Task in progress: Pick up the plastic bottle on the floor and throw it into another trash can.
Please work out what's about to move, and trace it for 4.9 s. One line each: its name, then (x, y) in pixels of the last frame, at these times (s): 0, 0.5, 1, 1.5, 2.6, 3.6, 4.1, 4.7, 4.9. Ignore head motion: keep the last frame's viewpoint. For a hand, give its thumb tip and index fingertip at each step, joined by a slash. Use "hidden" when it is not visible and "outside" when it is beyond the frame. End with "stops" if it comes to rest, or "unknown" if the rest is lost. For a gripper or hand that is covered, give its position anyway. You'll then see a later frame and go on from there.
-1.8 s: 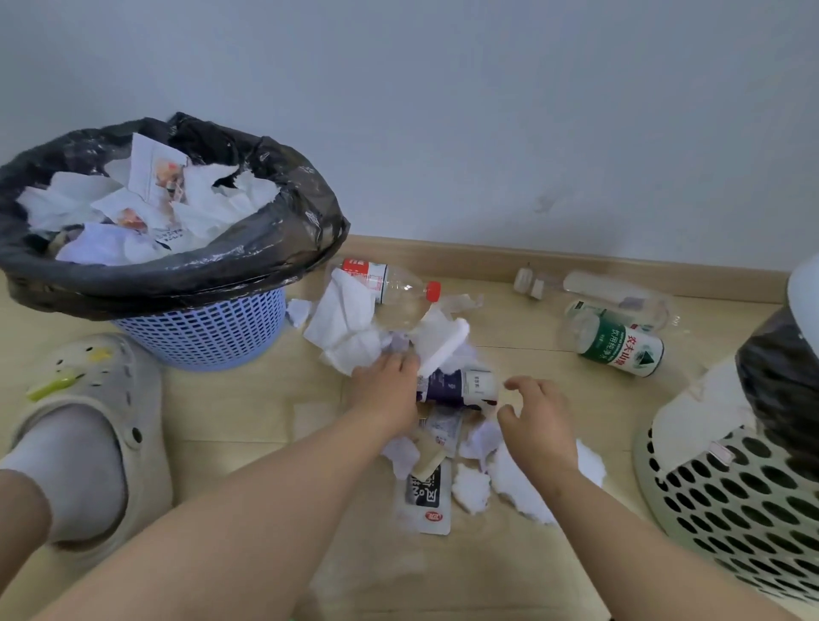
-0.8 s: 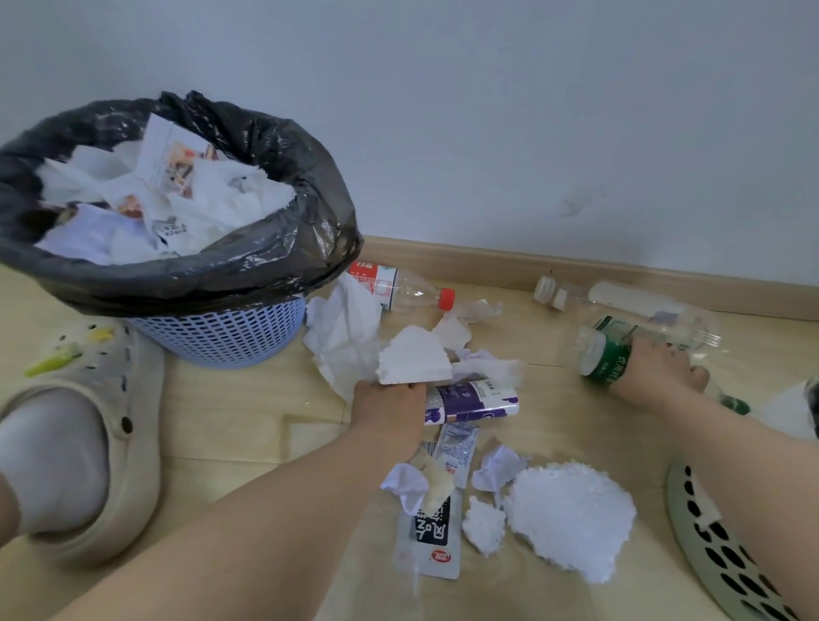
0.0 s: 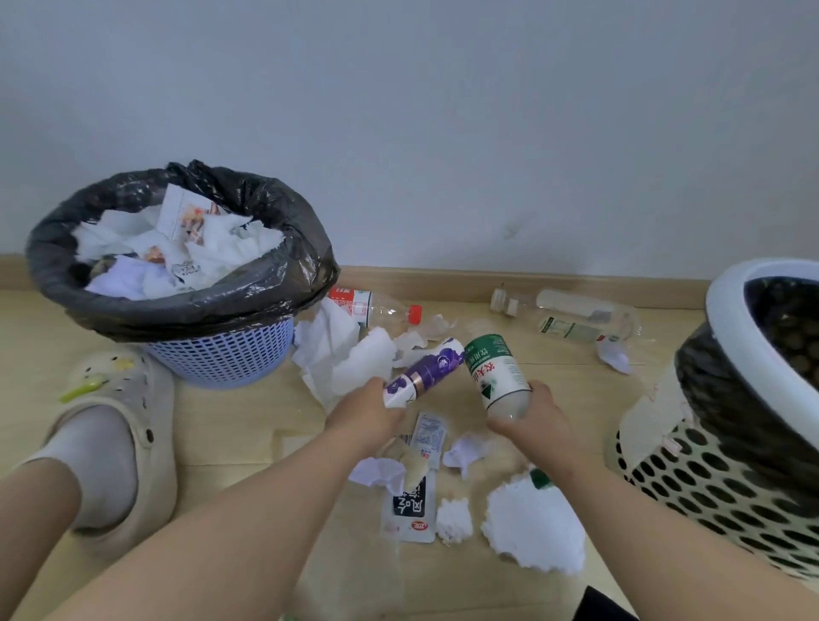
purple and white bottle: (424, 374) (518, 237) outside outside hidden hidden hidden hidden hidden
green-label water bottle: (503, 391) (679, 243) outside outside hidden hidden hidden hidden hidden
red-capped clear bottle: (369, 309) (369, 309) (369, 309) (369, 309) (369, 309) (369, 309) (369, 306) (368, 323) (373, 334)
angular styrofoam piece: (363, 362) (363, 362) (363, 362) (363, 362) (363, 362) (401, 367) (436, 398) stops
left hand: (402, 404)/(390, 393) (500, 271)/(471, 256) outside/(811, 261) outside (743, 323)/(753, 288) (399, 398)/(390, 367) (406, 318)/(414, 296) (388, 342)/(392, 312) (405, 348)/(410, 319)
right hand: (492, 416)/(521, 386) (620, 287)/(670, 232) outside outside outside (456, 413)/(459, 385) (473, 418)/(474, 372) (492, 414)/(479, 375) (511, 347)/(506, 348)

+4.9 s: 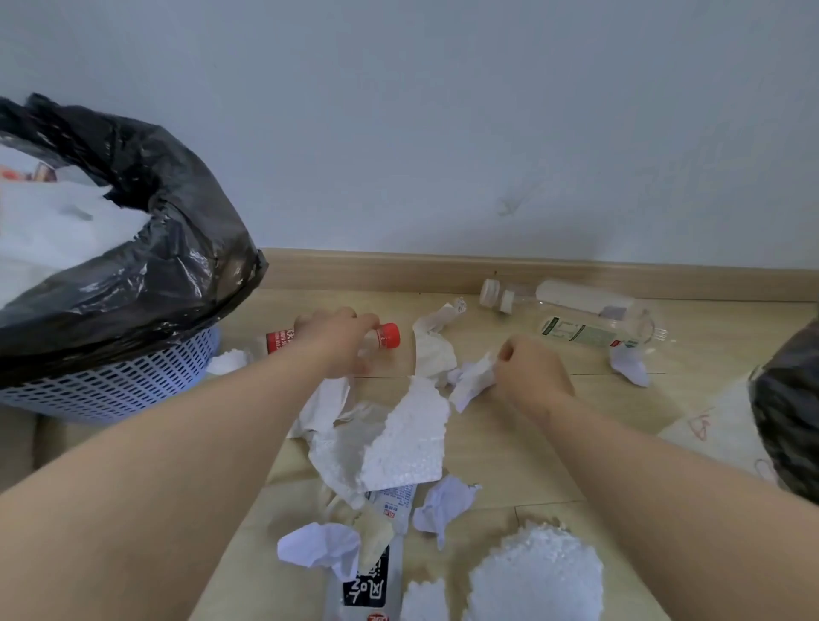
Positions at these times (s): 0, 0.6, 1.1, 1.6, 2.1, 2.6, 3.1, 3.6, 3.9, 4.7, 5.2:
red-capped clear bottle: (326, 342) (325, 349) (294, 407) (285, 475) (299, 507) hidden hidden hidden outside hidden hidden
white-capped clear bottle: (578, 315) (568, 316) (554, 392) (524, 518) outside hidden hidden hidden hidden outside outside
angular styrofoam piece: (408, 438) (408, 438) (395, 453) (360, 546) stops
left hand: (369, 360)/(378, 319) (367, 354)/(376, 323) (363, 420)/(380, 371) (358, 498)/(358, 405) (386, 532)/(363, 366) unknown
right hand: (506, 360)/(498, 358) (528, 325)/(525, 300) (482, 451)/(464, 405) (441, 565)/(424, 490) (433, 607)/(481, 477) unknown

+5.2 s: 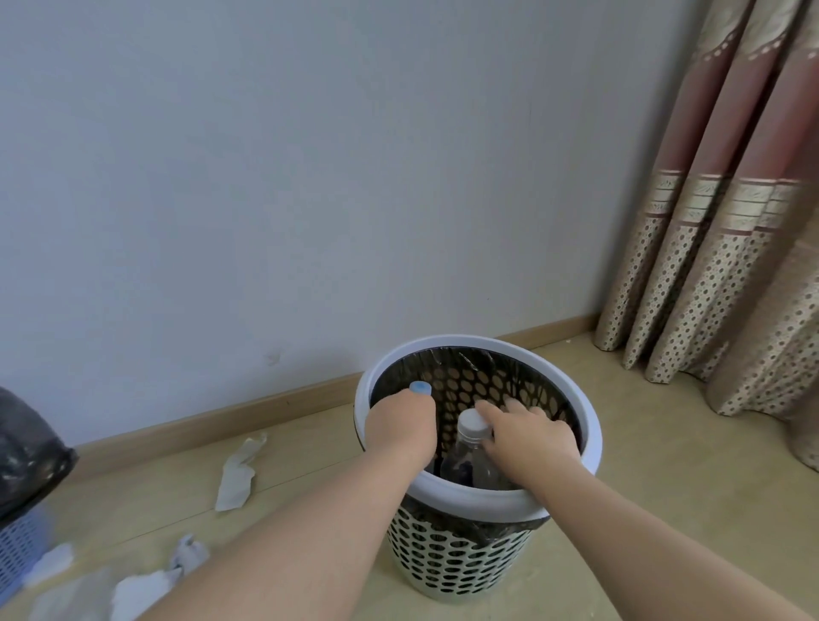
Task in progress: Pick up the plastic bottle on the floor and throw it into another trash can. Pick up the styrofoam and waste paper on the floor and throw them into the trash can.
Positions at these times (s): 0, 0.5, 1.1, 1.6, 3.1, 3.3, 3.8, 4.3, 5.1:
white-capped clear bottle: (471, 455) (455, 451) (475, 462) (475, 462) hidden hidden hidden hidden hidden
large rounded styrofoam piece: outside outside outside outside outside outside (255, 569) (103, 486) outside
angular styrofoam piece: (141, 597) (141, 597) hidden hidden (157, 612) (158, 615) (129, 607) outside outside
left hand: (405, 421)/(411, 411) (410, 404)/(416, 405) (408, 410)/(431, 407) (276, 476)/(302, 468) outside/(173, 583) outside/(177, 608) outside/(129, 607) outside outside
right hand: (489, 429)/(477, 387) (477, 430)/(450, 385) (493, 405)/(483, 385) (302, 453)/(296, 450) outside outside (268, 582)/(278, 566) (117, 484)/(140, 447) outside

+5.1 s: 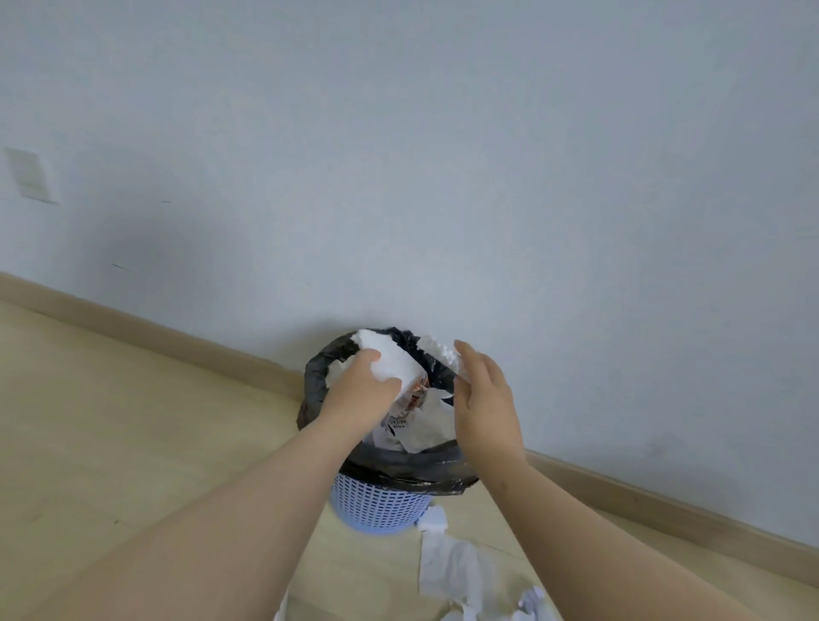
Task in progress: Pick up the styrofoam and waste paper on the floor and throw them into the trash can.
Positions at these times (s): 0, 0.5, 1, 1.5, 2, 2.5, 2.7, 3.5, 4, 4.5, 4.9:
large rounded styrofoam piece: (443, 353) (430, 395) (446, 391) stops
angular styrofoam piece: (389, 361) (376, 396) (371, 376) (364, 378) stops
small flat styrofoam bit: (433, 519) (433, 519) (433, 519) (433, 519) (433, 519) (433, 519) (433, 519) (433, 519) (433, 519) (433, 519) (433, 491)
left hand: (392, 374)/(379, 347) (372, 409)/(368, 413) (438, 395)/(434, 388) (396, 441)/(403, 439) (506, 503)/(516, 487) outside/(486, 613) (451, 620)/(466, 609) outside outside (454, 538)/(465, 516) (445, 521)/(444, 499)
right hand: (461, 373)/(453, 335) (427, 427)/(416, 401) (482, 432)/(482, 400) (517, 537)/(515, 502) (558, 592)/(553, 556) outside outside outside outside outside/(574, 619) outside

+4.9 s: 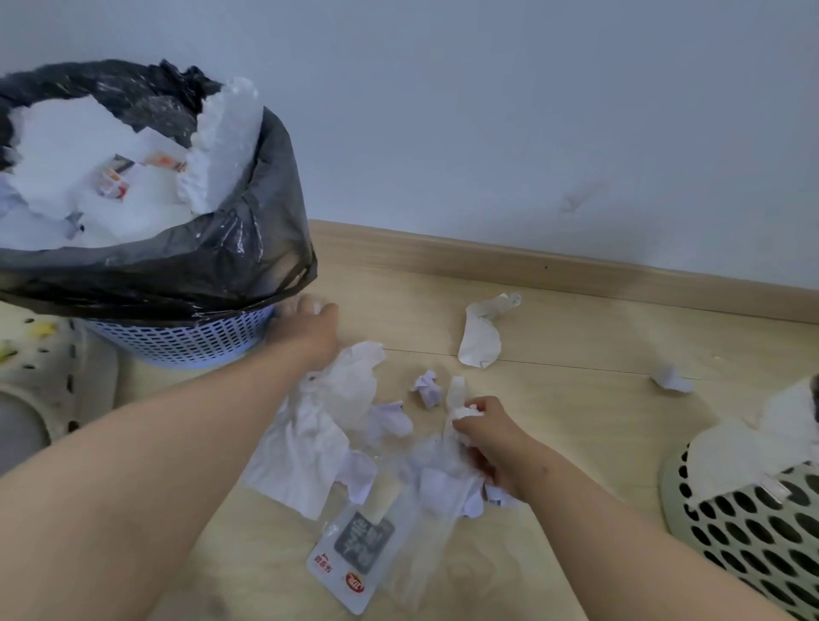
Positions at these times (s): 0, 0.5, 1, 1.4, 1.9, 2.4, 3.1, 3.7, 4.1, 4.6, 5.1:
small rough styrofoam chunk: (465, 417) (451, 440) (437, 343) (307, 255) (98, 193) hidden hidden hidden hidden hidden hidden
small flat styrofoam bit: (311, 307) (303, 309) (284, 312) (50, 204) outside hidden hidden hidden hidden hidden hidden
translucent plastic bag: (429, 512) (437, 565) (437, 565) (437, 565) (437, 565) (437, 565) (437, 565) (407, 594) (422, 535) (503, 459) (401, 472)
large white tissue: (311, 433) (311, 433) (311, 433) (311, 433) (311, 433) (311, 433) (311, 433) (247, 578) (327, 598) (374, 566) outside
crumpled lavender-white paper: (448, 492) (448, 492) (448, 492) (448, 492) (448, 492) (448, 492) (475, 531) (443, 543) (447, 486) (452, 422) (457, 365)
left hand: (327, 336)/(327, 313) (343, 410)/(365, 389) (278, 283)/(338, 263) (102, 198)/(93, 144) outside (146, 228)/(188, 219) outside/(380, 554) (316, 559)/(336, 500) (298, 551)/(317, 501) (356, 458)/(344, 420) (365, 476)/(390, 448)
right hand: (456, 424)/(458, 410) (449, 450)/(445, 414) (443, 361)/(426, 295) (311, 259)/(320, 234) (121, 170)/(110, 144) (363, 333)/(346, 304) (491, 569)/(472, 502) (459, 570)/(465, 571) (474, 538)/(477, 533) (544, 453)/(556, 458) (463, 482)/(448, 488)

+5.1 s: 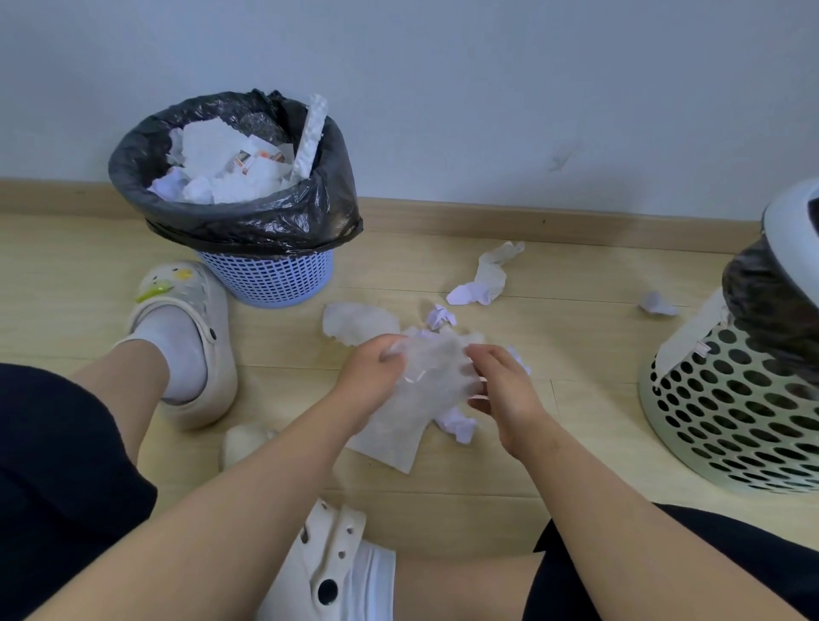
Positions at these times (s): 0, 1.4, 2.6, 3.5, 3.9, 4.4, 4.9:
black and white snack wrapper: hidden (452, 391) (467, 401) (359, 209) (256, 110) (146, 2) (188, 82)
small blue-printed wrapper: hidden (470, 381) (479, 386) (404, 263) (291, 81) (184, 67) (186, 113)
translucent plastic bag: (429, 374) (371, 398) (370, 406) (344, 230) (261, 174) (194, 135) (224, 155)
left hand: (400, 352)/(416, 335) (353, 380)/(349, 369) (353, 382)/(350, 382) (329, 162)/(368, 199) (248, 180)/(280, 170) (187, 99)/(190, 87) (202, 136)/(183, 134)
right hand: (467, 352)/(457, 356) (470, 386)/(480, 394) (472, 388)/(473, 390) (354, 217)/(360, 227) (296, 116)/(284, 129) (242, 75)/(233, 58) (242, 124)/(262, 105)

